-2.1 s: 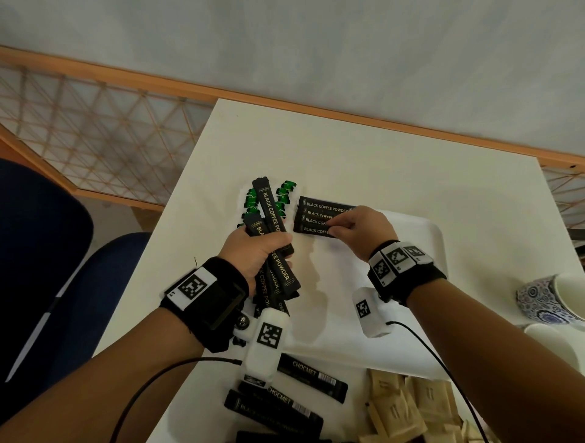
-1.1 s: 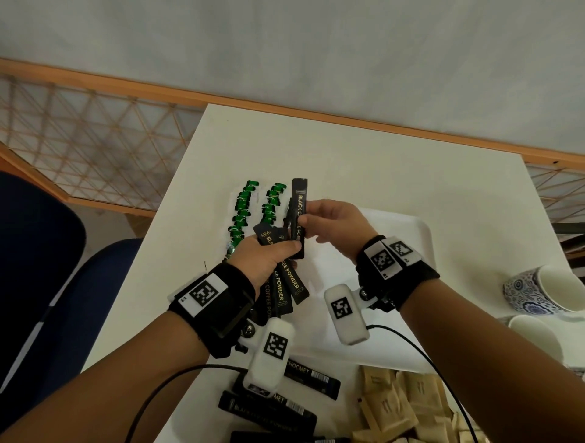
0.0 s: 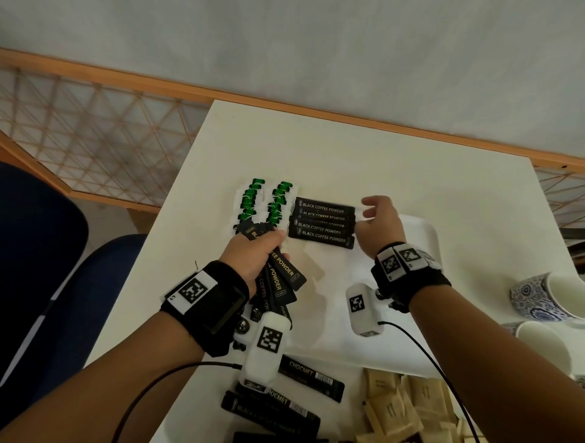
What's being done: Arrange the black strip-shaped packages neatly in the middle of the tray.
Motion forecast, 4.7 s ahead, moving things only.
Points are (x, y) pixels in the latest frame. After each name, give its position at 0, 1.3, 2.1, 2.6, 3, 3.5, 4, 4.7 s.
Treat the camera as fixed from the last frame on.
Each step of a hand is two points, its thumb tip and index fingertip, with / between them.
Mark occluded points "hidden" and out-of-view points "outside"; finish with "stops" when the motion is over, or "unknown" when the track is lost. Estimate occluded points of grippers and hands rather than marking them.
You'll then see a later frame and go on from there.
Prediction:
first bunch of black coffee sachets: (272, 269) (279, 254) (278, 268) (265, 262) (268, 266) (271, 267) (269, 267) (276, 267)
black coffee stick sachet: hidden hidden (320, 217) (310, 243) (316, 242) stops
black coffee stick sachet: hidden hidden hidden hidden (286, 244) (321, 237) (314, 250) (319, 252)
black coffee stick sachet: hidden hidden hidden (263, 232) (267, 234) (268, 237) (272, 234) (280, 235)
left hand: (285, 233)/(282, 236) (282, 210)/(282, 220) (304, 239)/(298, 241) (273, 231)/(275, 231) (278, 237)/(280, 232) (276, 235)/(283, 224) (274, 242)/(277, 231) (282, 241)/(284, 237)
right hand: (361, 221)/(362, 200) (273, 279)/(273, 278) (319, 217)/(319, 216) (319, 240)/(313, 235) (313, 227)/(312, 226) (328, 233)/(321, 229) (326, 246)/(319, 242) (368, 238)/(366, 216)

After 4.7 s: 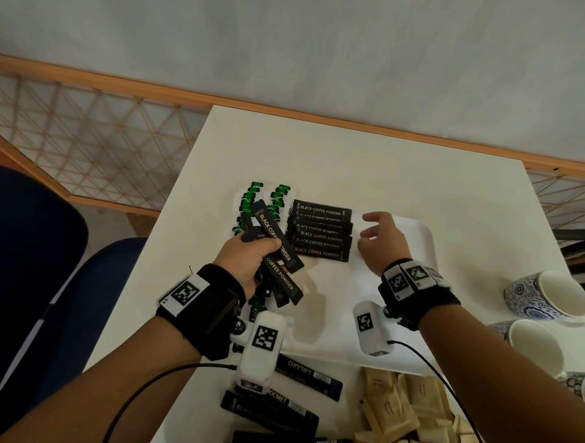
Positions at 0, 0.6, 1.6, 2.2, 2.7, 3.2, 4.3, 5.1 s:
first bunch of black coffee sachets: (274, 268) (275, 268) (254, 265) (265, 264) (263, 276) (258, 263) (271, 260) (242, 261)
black coffee stick sachet: (278, 236) (283, 237) (310, 257) (309, 260) (309, 260) (309, 260) hidden hidden
black coffee stick sachet: hidden hidden (261, 273) (277, 269) (318, 247) (312, 268) hidden hidden
black coffee stick sachet: hidden hidden hidden hidden hidden (272, 276) (311, 266) (311, 285)
left hand: (281, 242)/(282, 238) (285, 244)/(287, 238) (252, 239)/(266, 229) (271, 237)/(269, 224) (268, 239)/(268, 242) (264, 242)/(276, 226) (281, 249)/(280, 240) (236, 225)/(264, 236)
right hand: (364, 239)/(362, 218) (356, 234)/(361, 209) (321, 252)/(314, 251) (298, 246)/(299, 257) (335, 251)/(332, 251) (326, 263)/(323, 261) (343, 241)/(336, 243) (327, 275)/(319, 271)

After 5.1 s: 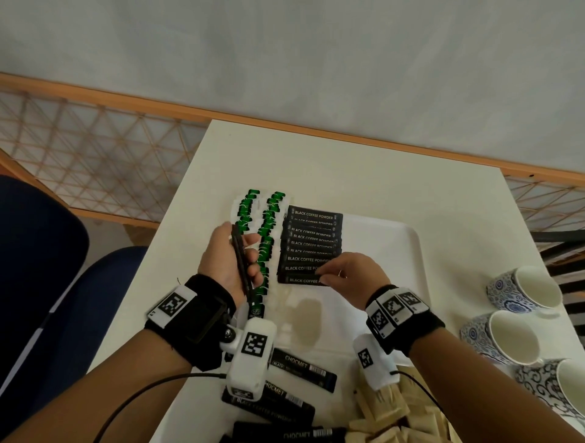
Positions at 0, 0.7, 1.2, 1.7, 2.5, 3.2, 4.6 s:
second bunch of black coffee sachets: (278, 400) (278, 400) (278, 400) (278, 400) (278, 400) (278, 400) outside
black coffee stick sachet: hidden (286, 254) (315, 263) (310, 275) stops
left hand: (235, 228)/(261, 237) (277, 252)/(280, 242) (285, 261)/(283, 250) (307, 293)/(309, 283) (303, 289)/(305, 279) (306, 300)/(306, 284) outside/(274, 395)
right hand: (321, 275)/(314, 272) (307, 250)/(305, 266) (341, 264)/(331, 261) (339, 267)/(339, 259) (346, 250)/(348, 223) (342, 268)/(346, 241) outside/(293, 411)

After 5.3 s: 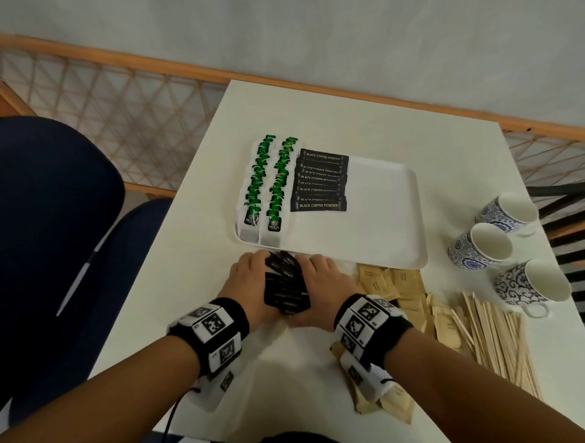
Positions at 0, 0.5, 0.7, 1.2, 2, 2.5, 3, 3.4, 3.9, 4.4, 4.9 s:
second bunch of black coffee sachets: (286, 282) (280, 279) (283, 276) (301, 229) (294, 221) (284, 219) (281, 222) (281, 218) (277, 221) (265, 213) (265, 214)
black coffee stick sachet: hidden hidden hidden hidden hidden (317, 200) (314, 199) (319, 196) (316, 198) (322, 219) (315, 210)
black coffee stick sachet: hidden hidden hidden hidden hidden hidden (315, 206) (308, 199) (305, 210) (290, 201) (291, 202)
left hand: (286, 301)/(271, 252) (258, 296)/(250, 257) (269, 290)/(269, 262) (300, 258)/(282, 247) (318, 188)/(318, 198) (306, 186)/(307, 194) (304, 194)/(303, 196) (297, 180)/(301, 194) (295, 198)/(295, 197) (283, 189)/(280, 190) (284, 189)/(280, 192)
right hand: (285, 320)/(295, 256) (291, 299)/(289, 265) (297, 293)/(292, 265) (301, 250)/(302, 238) (306, 226)/(306, 218) (314, 208)/(300, 188) (318, 206)/(317, 200) (325, 207)/(330, 200) (326, 206)/(322, 186) (337, 213)/(331, 212) (324, 208)/(326, 207)

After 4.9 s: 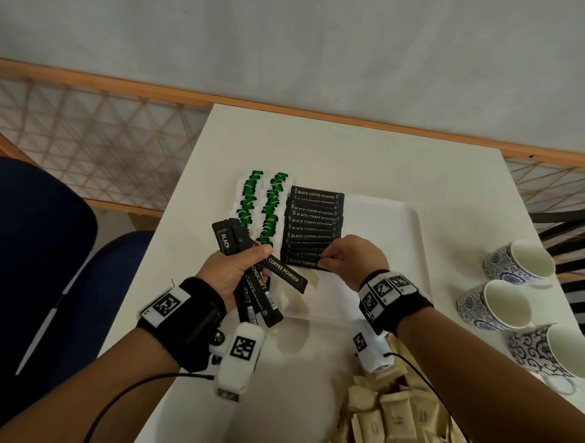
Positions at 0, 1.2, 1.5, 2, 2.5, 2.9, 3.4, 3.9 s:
second bunch of black coffee sachets: (250, 276) (266, 287) (287, 300) (284, 293) (283, 292) (281, 289) (289, 291) (270, 302)
black coffee stick sachet: (281, 270) (309, 275) (318, 274) (318, 274) (316, 272) (314, 270) hidden hidden
black coffee stick sachet: hidden hidden hidden hidden hidden hidden (304, 290) (304, 274)
left hand: (272, 248)/(268, 251) (283, 262)/(284, 265) (305, 276)/(304, 279) (298, 266)/(298, 270) (297, 265)/(296, 269) (295, 263)/(293, 268) (299, 247)/(310, 260) (289, 273)/(293, 272)
right hand: (319, 259)/(320, 258) (319, 265)/(314, 262) (336, 257)/(332, 246) (351, 258)/(339, 232) (341, 277)/(348, 237) (340, 271)/(347, 231) (297, 299)/(300, 289) (317, 280)/(309, 279)

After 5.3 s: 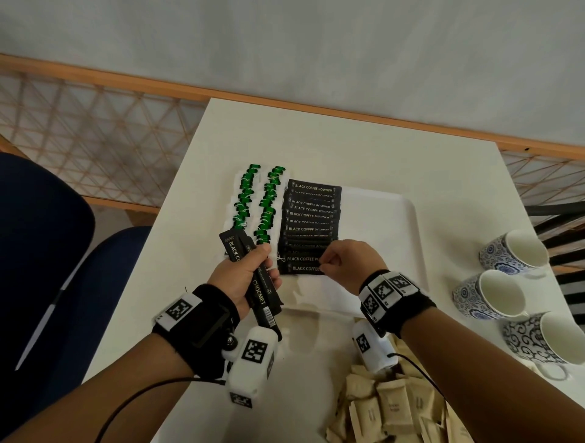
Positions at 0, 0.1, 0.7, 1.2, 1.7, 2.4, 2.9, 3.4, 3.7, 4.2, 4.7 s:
second bunch of black coffee sachets: (255, 279) (256, 278) (269, 279) (268, 279) (259, 274) (281, 295) (288, 290) (285, 286) (274, 283) (251, 273) (257, 275)
black coffee stick sachet: hidden hidden (294, 263) (311, 267) (310, 275) (314, 274) hidden hidden hidden hidden hidden
black coffee stick sachet: hidden hidden hidden hidden hidden hidden hidden (308, 243) (325, 254) (305, 280) (311, 281)
black coffee stick sachet: hidden hidden hidden hidden hidden hidden hidden (300, 284) (289, 281) (286, 248) (291, 248)
left hand: (271, 245)/(270, 257) (272, 244)/(272, 255) (292, 242)/(296, 253) (288, 263)/(289, 252) (281, 253)/(277, 247) (303, 279)/(301, 278) (302, 252)/(310, 260) (294, 256)/(306, 255) (282, 252)/(288, 251) (263, 245)/(264, 241) (272, 249)/(272, 244)
right hand: (323, 262)/(321, 262) (323, 262)/(321, 262) (293, 278)/(292, 270) (320, 267)/(310, 258) (319, 272)/(315, 268) (344, 257)/(347, 228) (292, 281)/(299, 277) (311, 258)/(301, 266) (326, 255)/(317, 262) (313, 275)/(311, 272) (325, 256)/(322, 255)

